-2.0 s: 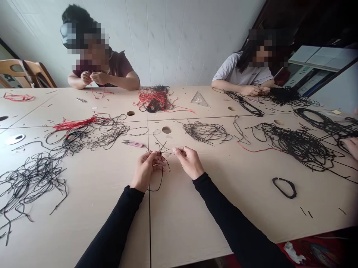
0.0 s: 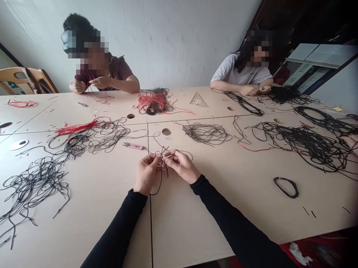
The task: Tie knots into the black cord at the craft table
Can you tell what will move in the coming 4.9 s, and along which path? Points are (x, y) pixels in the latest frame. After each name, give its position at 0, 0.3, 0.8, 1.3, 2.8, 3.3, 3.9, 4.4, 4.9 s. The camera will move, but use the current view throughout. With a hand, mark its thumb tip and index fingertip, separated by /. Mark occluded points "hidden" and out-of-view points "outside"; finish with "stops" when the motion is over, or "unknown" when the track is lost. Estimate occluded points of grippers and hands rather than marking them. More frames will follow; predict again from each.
left hand: (164, 155)/(162, 159) (161, 153)/(159, 158) (160, 153)/(158, 158) (160, 152)/(158, 157) (166, 156)/(155, 152) (167, 156)/(160, 153) (167, 157)/(163, 157) stops
right hand: (165, 160)/(166, 157) (165, 160)/(167, 158) (167, 156)/(170, 161) (166, 159)/(166, 151) (168, 157)/(170, 164) (172, 154)/(174, 161) (168, 157)/(169, 161) (168, 157)/(165, 158) (167, 156)/(164, 157)

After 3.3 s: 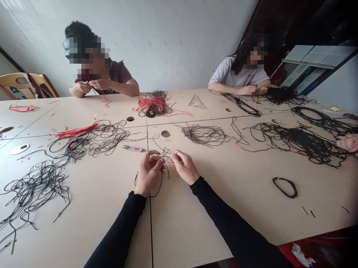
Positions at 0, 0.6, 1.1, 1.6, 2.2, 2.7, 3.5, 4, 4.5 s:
black cord with thin knotting thread: (165, 159) (165, 160) (165, 160) (165, 161) (161, 166) (162, 162) (163, 162) (163, 162) (165, 159)
left hand: (166, 158)/(159, 155) (166, 159)/(162, 159) (167, 159)/(163, 157) (165, 157)/(164, 158) (156, 152)/(155, 157) (148, 150)/(148, 155) (163, 157)/(162, 161) (161, 155)/(161, 161) (151, 153)/(151, 153)
right hand: (171, 156)/(173, 163) (167, 158)/(168, 163) (167, 159)/(165, 160) (166, 158)/(164, 159) (165, 161)/(166, 163) (164, 160)/(165, 163) (166, 158)/(167, 160) (167, 158)/(166, 160) (169, 154)/(169, 157)

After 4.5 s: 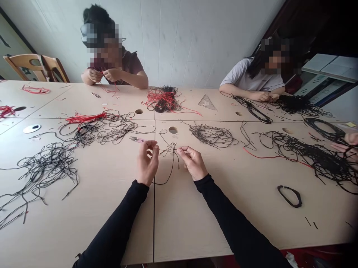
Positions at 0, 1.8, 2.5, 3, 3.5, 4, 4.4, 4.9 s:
black cord with thin knotting thread: (173, 153) (145, 151) (148, 152) (149, 151) (153, 152) (159, 157) (155, 155) (154, 154)
left hand: (160, 146)/(160, 147) (145, 144)/(143, 152) (146, 145)/(145, 152) (147, 145)/(149, 152) (150, 146)/(152, 154) (161, 153)/(159, 160) (154, 149)/(154, 155) (155, 149)/(154, 154)

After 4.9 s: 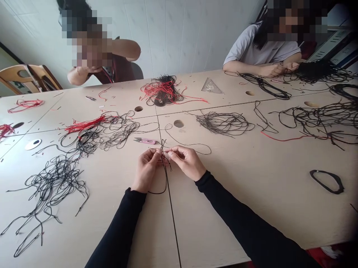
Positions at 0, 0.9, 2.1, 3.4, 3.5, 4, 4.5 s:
black cord with thin knotting thread: (163, 156) (166, 156) (167, 158) (169, 158) stops
left hand: (163, 150)/(163, 155) (167, 151)/(164, 153) (168, 153)/(169, 151) (170, 153)/(171, 153) (171, 154)/(171, 153) (174, 157)/(174, 161) (175, 158)/(176, 161)

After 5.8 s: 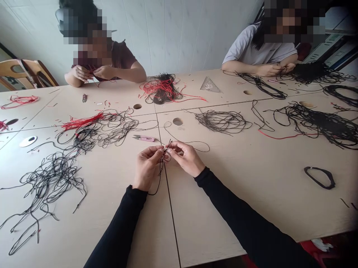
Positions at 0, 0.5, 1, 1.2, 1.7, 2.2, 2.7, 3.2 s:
black cord with thin knotting thread: (166, 154) (166, 154) (168, 154) (165, 153) (159, 153) (158, 151) (161, 150) (161, 149)
left hand: (165, 149)/(165, 148) (167, 150)/(165, 148) (170, 151)/(167, 149) (166, 149)/(163, 148) (157, 146)/(155, 145) (142, 143)/(138, 143) (144, 145)/(142, 141) (162, 149)/(164, 152)

